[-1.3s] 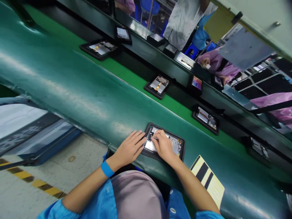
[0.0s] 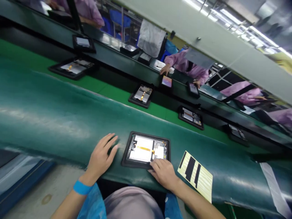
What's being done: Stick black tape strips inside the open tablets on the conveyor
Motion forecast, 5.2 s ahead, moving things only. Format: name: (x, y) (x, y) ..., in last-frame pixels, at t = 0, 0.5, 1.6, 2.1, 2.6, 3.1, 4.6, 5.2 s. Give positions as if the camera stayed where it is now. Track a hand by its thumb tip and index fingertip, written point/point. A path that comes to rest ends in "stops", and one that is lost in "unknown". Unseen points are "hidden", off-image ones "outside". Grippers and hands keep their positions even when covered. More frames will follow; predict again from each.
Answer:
open black tablet with orange ribbon cable: (147, 151) (162, 126) (187, 114) stops
open black tablet with orange ribbon cable: (142, 94) (142, 94) (150, 97) (150, 121) (139, 142) (146, 152) (150, 150) (150, 150)
left hand: (116, 147)/(119, 137) (110, 150)/(114, 143) (108, 150)/(112, 144) (107, 150)/(110, 144) (113, 152)/(114, 148) (124, 147)/(128, 145) (130, 159)/(136, 148) (131, 160)/(136, 149)
right hand: (150, 170)/(150, 168) (165, 137)/(165, 136) (153, 111)/(153, 109) (152, 140)/(152, 136) (149, 150)/(149, 143) (154, 169)/(156, 167) (137, 161)/(137, 149) (136, 163)/(136, 151)

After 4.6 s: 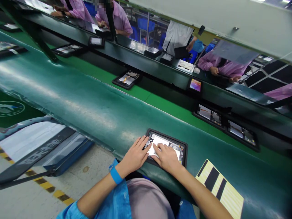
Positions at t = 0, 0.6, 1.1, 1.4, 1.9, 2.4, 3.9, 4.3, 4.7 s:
right hand: (152, 156)/(153, 145) (151, 158)/(152, 146) (155, 154)/(152, 146) (156, 153)/(153, 147) (156, 152)/(153, 147) (156, 151)/(153, 146) (159, 143)/(157, 140) (149, 149)/(145, 148) (150, 150)/(145, 148)

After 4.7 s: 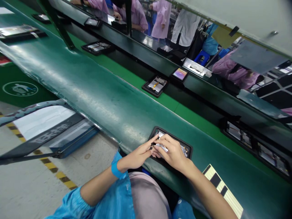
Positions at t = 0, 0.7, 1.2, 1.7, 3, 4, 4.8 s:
small black tape strip: hidden (152, 149) (150, 147) (152, 148) (159, 146) (158, 137) (158, 138)
left hand: (155, 150)/(159, 136) (158, 157)/(160, 134) (157, 156)/(158, 133) (159, 158)/(161, 134) (160, 147)/(157, 147) (153, 142)/(155, 143) (156, 139)/(155, 141)
right hand: (158, 146)/(153, 144) (152, 144)/(156, 149) (156, 143)/(157, 146) (153, 143)/(157, 148) (160, 147)/(162, 152) (168, 145)/(167, 149) (169, 146)/(167, 149)

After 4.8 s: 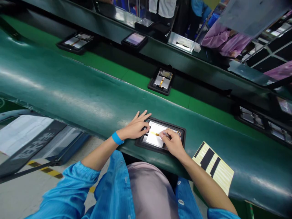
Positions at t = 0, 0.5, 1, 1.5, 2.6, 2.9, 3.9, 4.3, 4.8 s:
open black tablet with orange ribbon cable: (162, 136) (162, 136) (162, 136) (160, 136) (233, 104) (242, 108) stops
open black tablet with orange ribbon cable: (162, 80) (162, 80) (162, 80) (162, 80) (162, 80) (162, 80) (171, 115) (159, 122) (157, 125)
left hand: (147, 129)/(147, 131) (147, 129)/(147, 131) (146, 126)/(149, 123) (137, 122)/(139, 120) (133, 124)/(133, 122) (132, 127)/(132, 124) (134, 128)/(135, 123) (137, 124)/(136, 118) (140, 122)/(142, 115)
right hand: (160, 134)/(159, 137) (151, 141)/(149, 135) (148, 142)/(148, 133) (148, 145)/(149, 136) (214, 113)/(215, 109) (190, 109)/(190, 107) (147, 134)/(149, 128) (162, 130)/(161, 126) (180, 132)/(180, 126)

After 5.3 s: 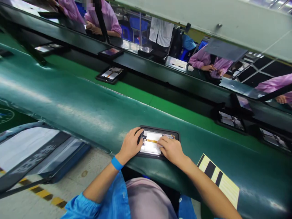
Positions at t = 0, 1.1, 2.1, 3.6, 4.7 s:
left hand: (140, 138)/(143, 130) (140, 148)/(145, 141) (143, 151)/(146, 142) (151, 162)/(153, 154) (141, 141)/(142, 141)
right hand: (160, 145)/(158, 144) (150, 144)/(148, 144) (155, 144)/(153, 141) (152, 146)/(152, 137) (147, 151)/(146, 141)

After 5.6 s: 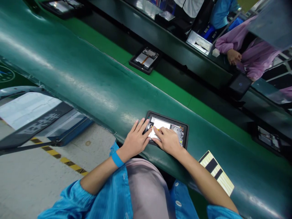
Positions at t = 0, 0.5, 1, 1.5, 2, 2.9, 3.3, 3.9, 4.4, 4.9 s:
left hand: (149, 137)/(154, 129) (149, 138)/(154, 128) (150, 138)/(153, 128) (149, 139)/(154, 128) (149, 139)/(153, 129) (149, 139)/(152, 128) (149, 139)/(152, 129) (144, 137)/(147, 124) (137, 133)/(145, 119) (142, 137)/(150, 122)
right hand: (152, 139)/(153, 128) (152, 139)/(153, 128) (152, 139)/(153, 128) (152, 140)/(153, 129) (154, 140)/(152, 129) (155, 137)/(152, 129) (155, 128)/(154, 127) (157, 126)/(157, 124) (149, 134)/(146, 132) (146, 135)/(146, 137)

